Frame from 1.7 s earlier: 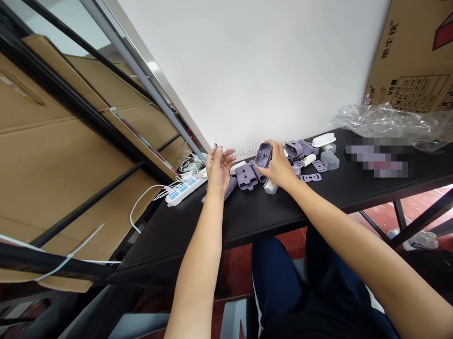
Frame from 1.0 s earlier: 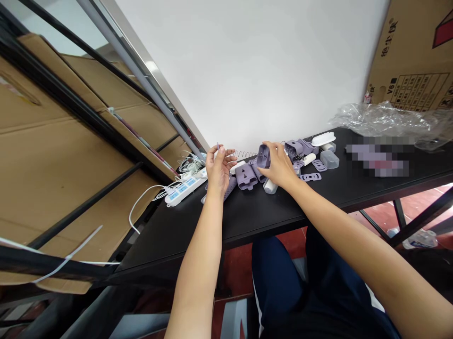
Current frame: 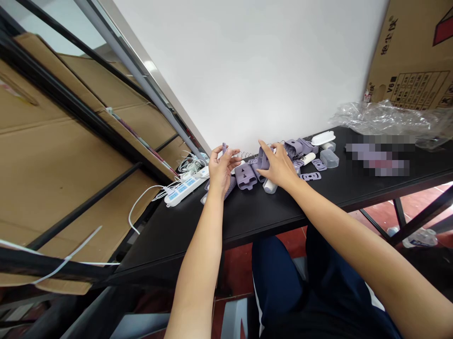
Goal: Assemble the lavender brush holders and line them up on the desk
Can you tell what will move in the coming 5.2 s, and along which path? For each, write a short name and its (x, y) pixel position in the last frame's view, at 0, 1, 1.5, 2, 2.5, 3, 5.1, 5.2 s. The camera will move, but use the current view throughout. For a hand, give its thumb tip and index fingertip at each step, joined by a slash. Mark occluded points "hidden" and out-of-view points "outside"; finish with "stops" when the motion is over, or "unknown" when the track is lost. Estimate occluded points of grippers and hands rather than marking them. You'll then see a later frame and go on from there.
lavender end cap: (263, 158) (260, 163) (262, 160) (260, 158) (259, 162) (253, 154) hidden hidden
metal spring with lavender plate: (239, 153) (241, 156) (244, 158) (231, 153) (232, 157) (222, 154) (252, 156) (253, 156)
lavender holder body with white clip: (229, 187) (229, 187) (229, 187) (229, 187) (229, 187) (229, 187) (234, 169) (235, 169)
left hand: (231, 149)/(226, 148) (238, 153)/(229, 149) (245, 156)/(237, 153) (242, 155)/(238, 148) (255, 161)/(252, 157) (242, 154)/(241, 151) (240, 180)/(234, 155) (239, 180)/(235, 156)
right hand: (260, 170)/(259, 141) (256, 174)/(258, 146) (259, 172)/(259, 148) (253, 171)/(258, 145) (254, 174)/(254, 150) (249, 164)/(257, 142) unknown

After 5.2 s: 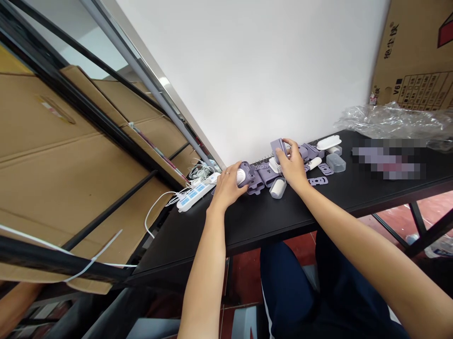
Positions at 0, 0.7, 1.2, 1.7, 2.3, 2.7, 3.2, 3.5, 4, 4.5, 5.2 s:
lavender end cap: hidden (264, 157) (261, 159) (261, 160) (262, 160) (261, 159) (261, 159) (260, 159) (260, 161) (257, 159) (199, 167)
lavender holder body with white clip: (242, 175) (247, 175) (248, 176) (248, 175) (249, 173) (249, 173) (248, 172) (249, 173) (251, 173) (248, 172) (196, 178)
left hand: (247, 185)/(242, 162) (252, 183)/(246, 159) (253, 183)/(248, 158) (253, 182)/(247, 158) (252, 181)/(248, 157) (252, 181)/(247, 157) (252, 181)/(247, 157) (252, 180)/(247, 156) (254, 181)/(248, 155) (254, 179)/(243, 153) (209, 181)/(188, 170)

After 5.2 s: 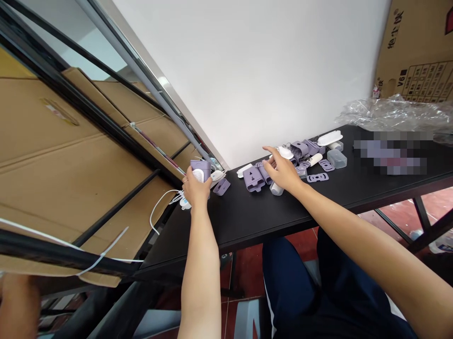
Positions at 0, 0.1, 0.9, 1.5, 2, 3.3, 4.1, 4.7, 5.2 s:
lavender end cap: (200, 166) (207, 169) (216, 178) (220, 181) (223, 183) (223, 183) (223, 183) hidden hidden
lavender holder body with white clip: (198, 176) (203, 177) (212, 191) (213, 194) stops
lavender perforated holder body: (253, 179) (253, 179) (253, 179) (253, 179) (253, 179) (253, 179) (239, 192) (205, 189) (167, 185)
left hand: (211, 179)/(189, 168) (215, 181)/(196, 169) (222, 186)/(209, 178) (230, 178)/(226, 171) (248, 159)/(250, 164) (214, 161)/(218, 160) (250, 167)/(250, 172) (213, 152)/(229, 162) (200, 161)/(214, 156)
right hand: (265, 164)/(262, 149) (265, 163)/(263, 149) (266, 163)/(263, 150) (282, 147)/(277, 142) (302, 142)/(297, 133) (252, 188)/(258, 176) (269, 166)/(267, 163) (245, 175)/(247, 168) (236, 157)/(239, 160)

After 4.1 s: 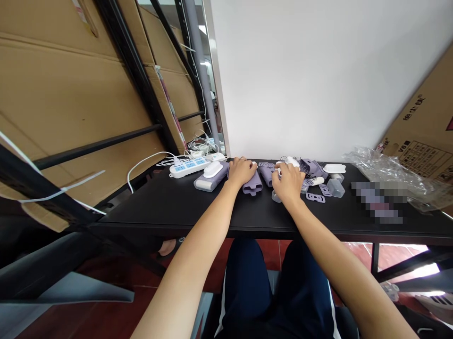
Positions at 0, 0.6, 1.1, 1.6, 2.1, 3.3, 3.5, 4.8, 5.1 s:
lavender perforated holder body: (252, 183) (250, 168) (232, 149) (226, 149) (225, 149) (222, 150) (223, 151) (265, 162) (263, 160)
white brush insert: (279, 191) (279, 191) (279, 191) (279, 191) (279, 191) (284, 191) (287, 191) (279, 154) (275, 153)
left hand: (257, 164)/(253, 169) (236, 136)/(243, 151) (214, 138)/(229, 140) (206, 144)/(220, 140) (203, 145)/(217, 141) (204, 145)/(217, 142) (204, 143)/(218, 142) (264, 171)/(267, 149) (262, 168)/(265, 146)
right hand: (278, 171)/(276, 168) (257, 170)/(257, 164) (250, 150)/(249, 153) (262, 156)/(261, 154) (279, 189)/(288, 190) (272, 191)/(282, 189) (277, 190)/(282, 189) (274, 157)/(277, 149) (277, 156)/(275, 150)

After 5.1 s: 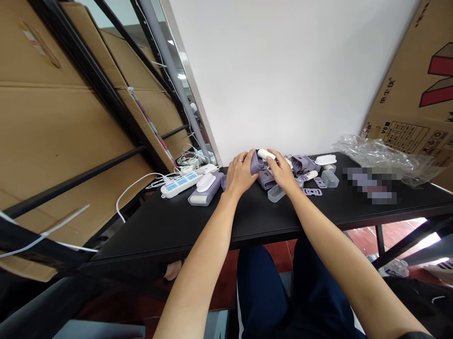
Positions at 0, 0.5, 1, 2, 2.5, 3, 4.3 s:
lavender perforated holder body: (255, 163) (253, 160) (253, 162) (252, 162) (252, 162) (215, 157) (245, 158)
white brush insert: (265, 154) (272, 155) (268, 159) (266, 161) (266, 158) (211, 146) (248, 150)
clear plastic cap: (276, 193) (276, 193) (276, 193) (276, 193) (276, 193) (276, 193) (289, 205)
left hand: (255, 172)/(254, 150) (253, 168)/(256, 148) (254, 169)/(257, 150) (253, 170)/(261, 152) (253, 168)/(257, 150) (223, 158)/(204, 146) (250, 165)/(239, 145)
right hand: (268, 158)/(265, 152) (270, 155)/(269, 158) (267, 159)/(269, 154) (266, 163)/(264, 153) (265, 163)/(264, 150) (281, 156)/(279, 151) (281, 212)/(283, 203)

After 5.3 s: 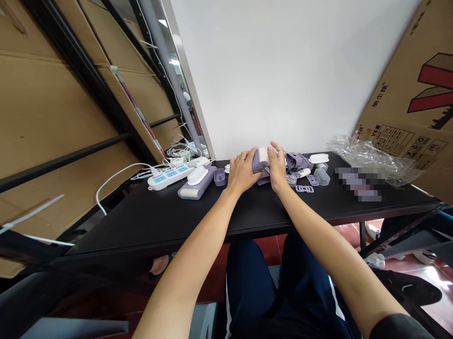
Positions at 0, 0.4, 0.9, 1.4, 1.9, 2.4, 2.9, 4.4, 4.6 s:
lavender perforated holder body: (256, 161) (256, 162) (257, 162) (235, 157) (203, 154) (209, 158) (208, 156) (231, 160) (234, 160)
white brush insert: (263, 154) (262, 156) (263, 154) (223, 141) hidden hidden hidden hidden hidden
clear plastic cap: (266, 155) (265, 156) (264, 155) (222, 140) (211, 143) (201, 145) (191, 147) (226, 144) (230, 144)
white oval clip: (227, 169) (227, 169) (227, 169) (227, 169) (227, 169) (224, 170) (224, 177) (242, 156) (246, 155)
left hand: (258, 171)/(256, 149) (257, 171)/(255, 147) (257, 171)/(256, 146) (226, 145)/(232, 145) (186, 149)/(198, 146) (194, 152)/(202, 148) (187, 153)/(204, 146) (221, 145)/(234, 149) (224, 145)/(237, 150)
right hand: (269, 147)/(269, 143) (266, 149)/(264, 142) (266, 150)/(263, 143) (250, 166)/(248, 158) (239, 184)/(235, 184) (227, 173)/(229, 164) (229, 181)/(229, 175) (240, 157)/(241, 149) (241, 158)/(241, 148)

